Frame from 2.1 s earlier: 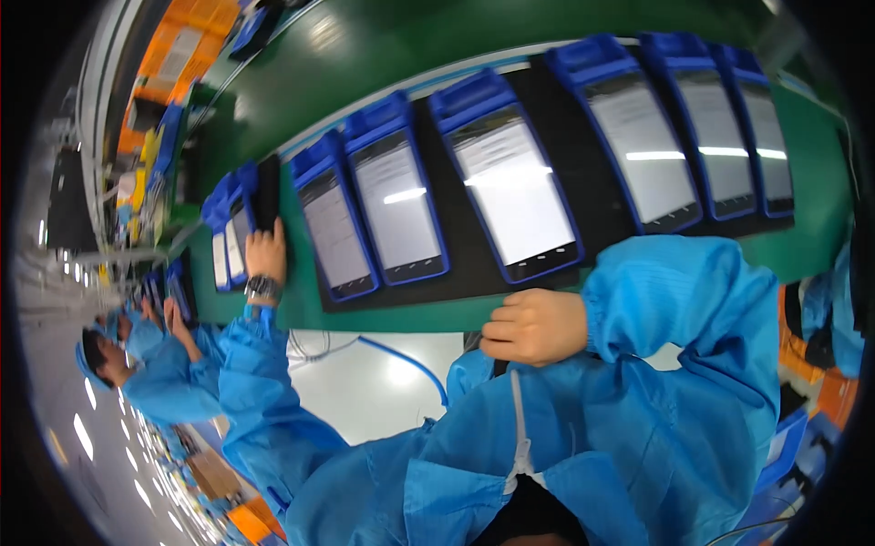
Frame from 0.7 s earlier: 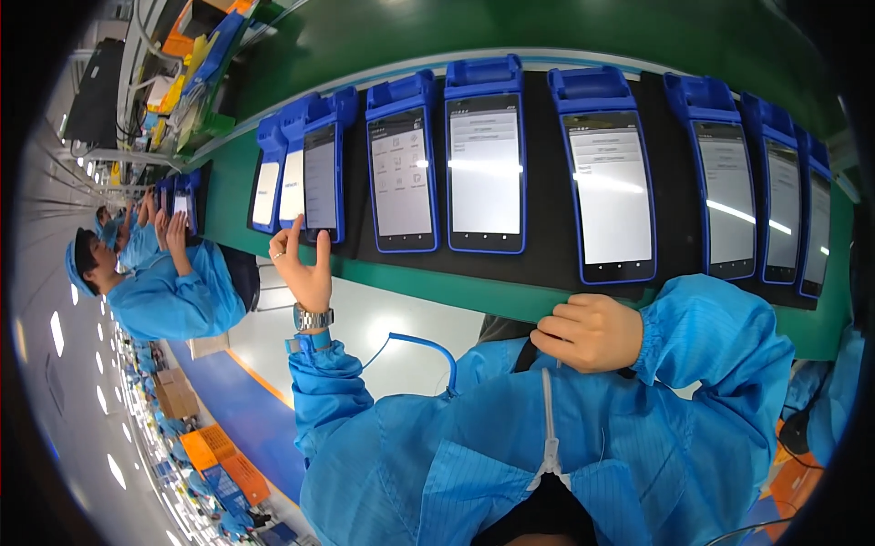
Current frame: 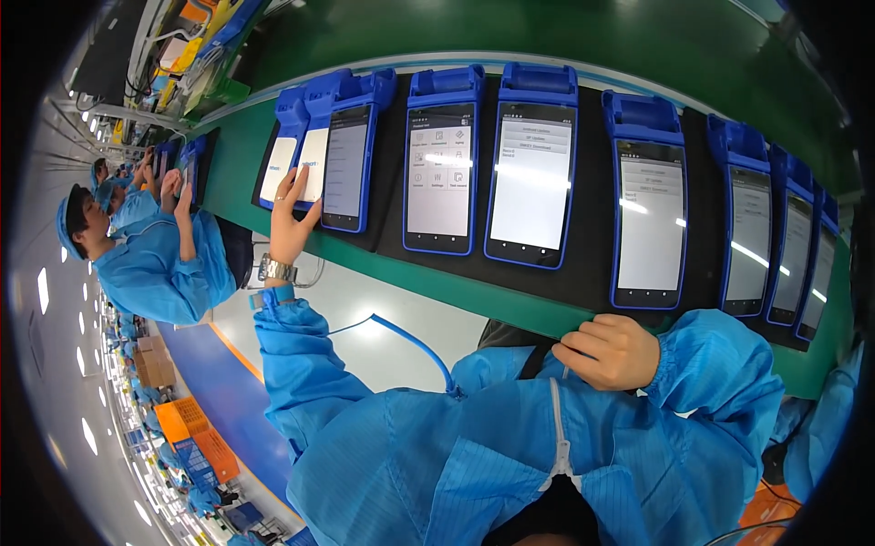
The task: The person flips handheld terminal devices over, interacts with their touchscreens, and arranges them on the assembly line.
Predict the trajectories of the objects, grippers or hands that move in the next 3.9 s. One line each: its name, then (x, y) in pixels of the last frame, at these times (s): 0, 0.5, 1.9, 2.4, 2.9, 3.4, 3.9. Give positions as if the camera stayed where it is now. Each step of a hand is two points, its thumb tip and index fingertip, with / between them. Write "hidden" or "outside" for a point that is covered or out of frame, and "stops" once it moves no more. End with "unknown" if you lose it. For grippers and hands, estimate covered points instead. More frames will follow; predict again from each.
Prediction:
blue handheld terminal: (282, 153) (282, 153) (270, 153) (273, 154) (280, 135) hidden hidden
left hand: (315, 204)/(306, 168) (303, 183)/(284, 149) (248, 176)/(261, 166) (264, 165)/(262, 155) (265, 138)/(264, 128) (247, 146)/(245, 138) (256, 150)/(250, 142)
right hand: (571, 356)/(564, 348) (569, 357)/(559, 349) (571, 355)/(559, 348) (573, 353)/(561, 341) (561, 361)/(557, 344) (814, 349)/(823, 338) (808, 337)/(802, 335)

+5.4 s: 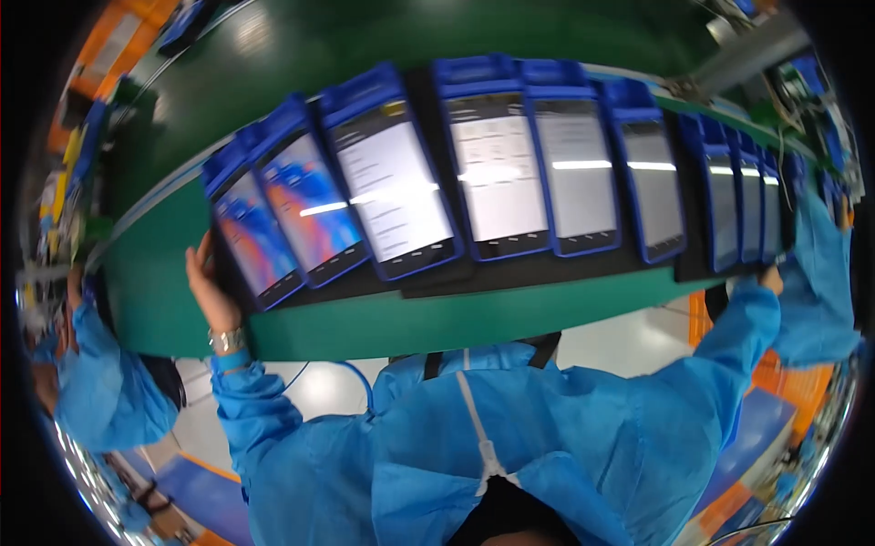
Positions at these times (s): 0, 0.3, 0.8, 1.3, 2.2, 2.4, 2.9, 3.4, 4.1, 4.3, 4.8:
blue handheld terminal: (252, 227) (266, 220) (267, 218) (267, 231) (272, 227) (277, 226) (268, 230) (264, 228) (271, 229) (274, 226) (280, 224)
blue handheld terminal: (308, 195) (326, 189) stops
blue handheld terminal: (391, 180) (403, 167) stops
black foam mat: (622, 232) (602, 220) stops
black foam mat: (349, 273) (372, 279) stops
left hand: (190, 253)/(212, 233) (216, 217)/(206, 194) (205, 187)/(218, 162) (207, 199)/(221, 169) (222, 206)/(217, 164) (235, 218)/(218, 164) (222, 214)/(215, 168) (221, 212)/(215, 169) (225, 210)/(218, 165) (227, 211)/(220, 163) (221, 208)/(212, 168)
right hand: (756, 266)/(761, 270) (784, 262)/(790, 254) (548, 171)/(516, 143) (565, 179)/(534, 156) (575, 179)/(544, 155) (570, 175)/(541, 156) (556, 270)/(547, 264) (559, 275)/(548, 263) (484, 290)/(463, 273) (469, 295)/(443, 271) (446, 215)/(419, 163)

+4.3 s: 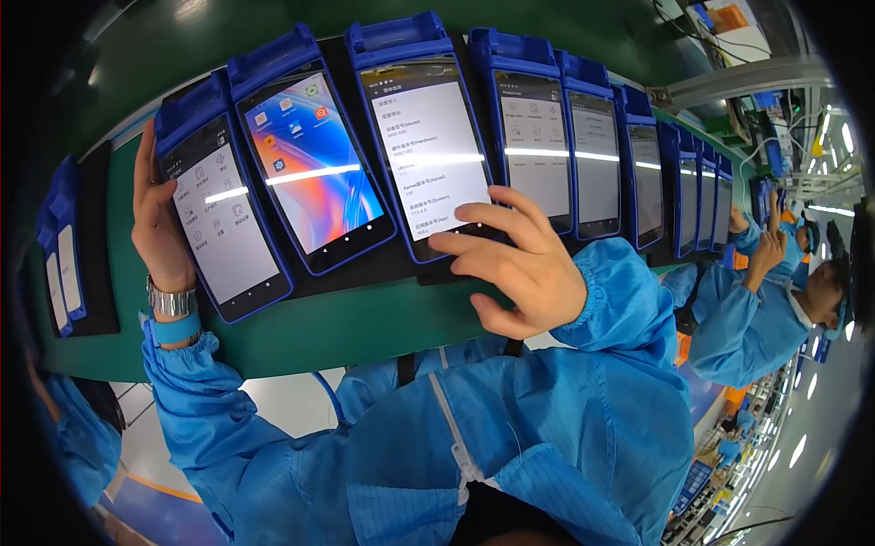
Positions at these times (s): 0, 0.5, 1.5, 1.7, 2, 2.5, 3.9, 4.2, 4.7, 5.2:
blue handheld terminal: (219, 205) (211, 209) (213, 215) (208, 218) (215, 209) (217, 200) (525, 169) stops
blue handheld terminal: (309, 154) (309, 154) (309, 154) (309, 154) (309, 154) (309, 154) (594, 154) stops
blue handheld terminal: (424, 139) (424, 139) (424, 139) (424, 139) (424, 139) (424, 139) (653, 167) (642, 170) stops
blue handheld terminal: (528, 134) (528, 134) (528, 134) (528, 134) (528, 134) (528, 134) (643, 172) (671, 179) stops
blue handheld terminal: (592, 150) (592, 150) (592, 150) (592, 150) (592, 150) (592, 150) (676, 190) (691, 190) stops
blue handheld terminal: (644, 169) (644, 169) (644, 169) (644, 169) (644, 169) (644, 169) (700, 205) stops
blue handheld terminal: (68, 246) (68, 246) (68, 246) (68, 246) (68, 246) (68, 246) (68, 246) (68, 246) (65, 242) (196, 187)
blue handheld terminal: (53, 270) (53, 270) (53, 270) (53, 270) (53, 270) (53, 270) (53, 270) (53, 270) (50, 264) (132, 238)
black foam mat: (626, 212) (626, 212) (626, 212) (626, 212) (626, 212) (626, 212) (639, 245) (661, 250) stops
black foam mat: (362, 269) (362, 269) (362, 269) (362, 269) (362, 269) (362, 269) (579, 257) (597, 254) stops
black foam mat: (93, 246) (93, 246) (93, 246) (93, 246) (93, 246) (93, 246) (93, 246) (93, 246) (88, 218) (288, 144)
left hand: (163, 185)/(157, 120) (156, 180)/(146, 127) (191, 183)/(153, 122) (207, 188)/(150, 120) (161, 167)/(160, 126) (119, 177)/(135, 134) (391, 104)/(400, 70) (157, 194)/(154, 173) (93, 284)/(94, 231) (292, 209)/(318, 179)
right hand: (485, 288)/(464, 262) (469, 196)/(454, 132) (349, 163)/(285, 118) (373, 159)/(302, 117) (367, 188)/(312, 145) (675, 215)/(683, 208) (699, 250)/(713, 252) (637, 271)/(659, 265) (610, 276)/(621, 268) (603, 277)/(616, 268)

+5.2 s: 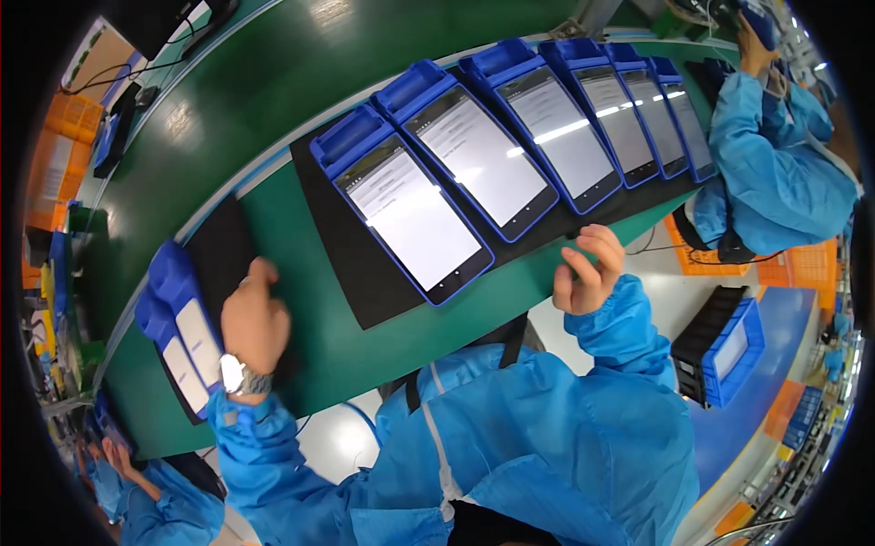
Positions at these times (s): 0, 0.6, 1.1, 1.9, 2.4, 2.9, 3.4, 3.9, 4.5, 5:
blue handheld terminal: (189, 317) (249, 267) (271, 250) (283, 255) stops
blue handheld terminal: (170, 352) (203, 298) (203, 298) (216, 310) (204, 307) (230, 293) (228, 296) (230, 295) (227, 281) (227, 281)
black foam mat: (226, 273) (254, 295) stops
left hand: (263, 303)/(269, 277) (283, 262)/(224, 238) (302, 270)/(248, 215) (230, 300)/(192, 274) (200, 314)/(191, 283) (207, 327)/(204, 286) (231, 359)/(206, 305) (211, 298)/(214, 273) (126, 424)/(103, 373) unknown
right hand: (563, 262)/(564, 250) (574, 255)/(568, 246) (572, 255)/(570, 245) (576, 252)/(572, 244) stops

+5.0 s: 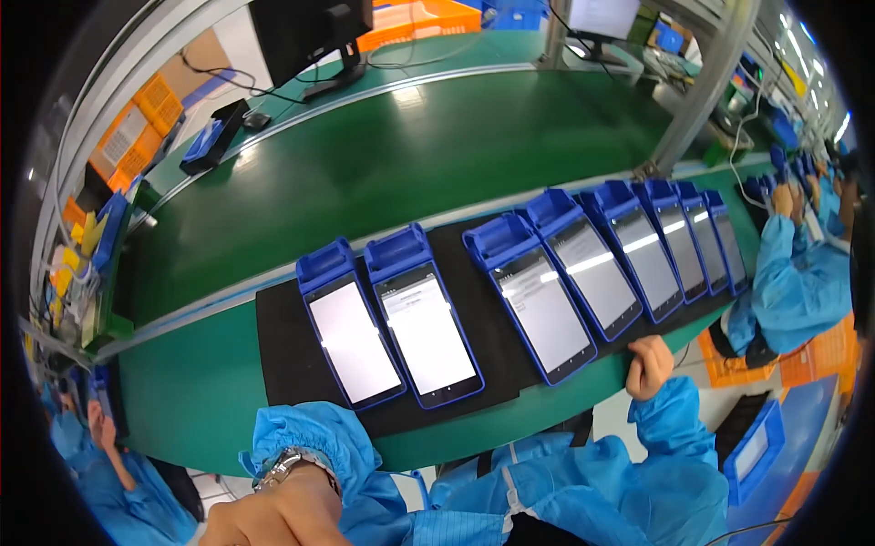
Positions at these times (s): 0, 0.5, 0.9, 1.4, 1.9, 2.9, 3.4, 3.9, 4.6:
right hand: (639, 356)/(635, 346) (608, 387)/(602, 383) (494, 477)/(479, 469) (485, 479)/(468, 469) stops

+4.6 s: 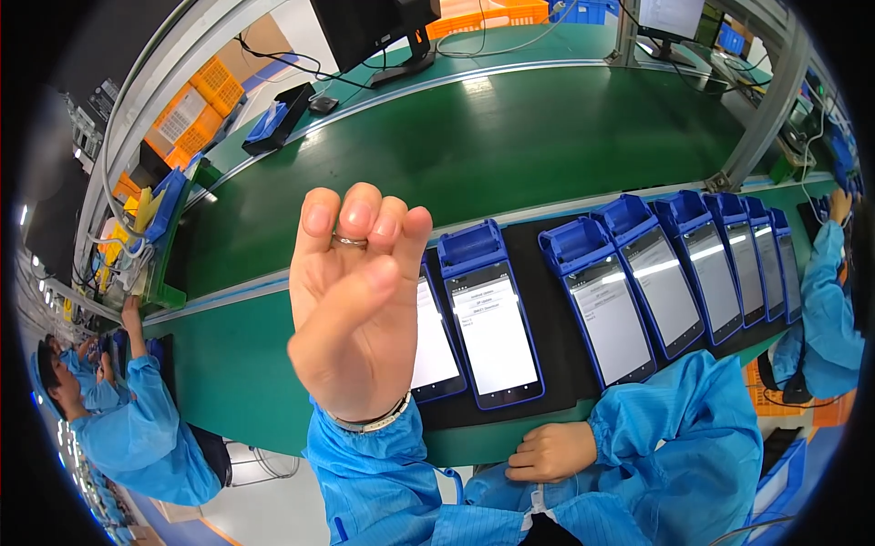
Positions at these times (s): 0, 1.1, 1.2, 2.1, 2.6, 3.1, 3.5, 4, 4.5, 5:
left hand: (360, 282)/(310, 224) outside outside outside (382, 421)/(429, 460) (490, 360)/(484, 291) outside outside (392, 474)/(356, 430) (297, 435)/(290, 418)
right hand: (527, 482)/(516, 472) (525, 481)/(512, 474) (524, 481)/(512, 474) (527, 479)/(513, 473) (527, 481)/(518, 471) (524, 482)/(513, 472) (528, 480)/(514, 472) (533, 480)/(522, 471) (538, 465)/(523, 463) (536, 462)/(523, 461)

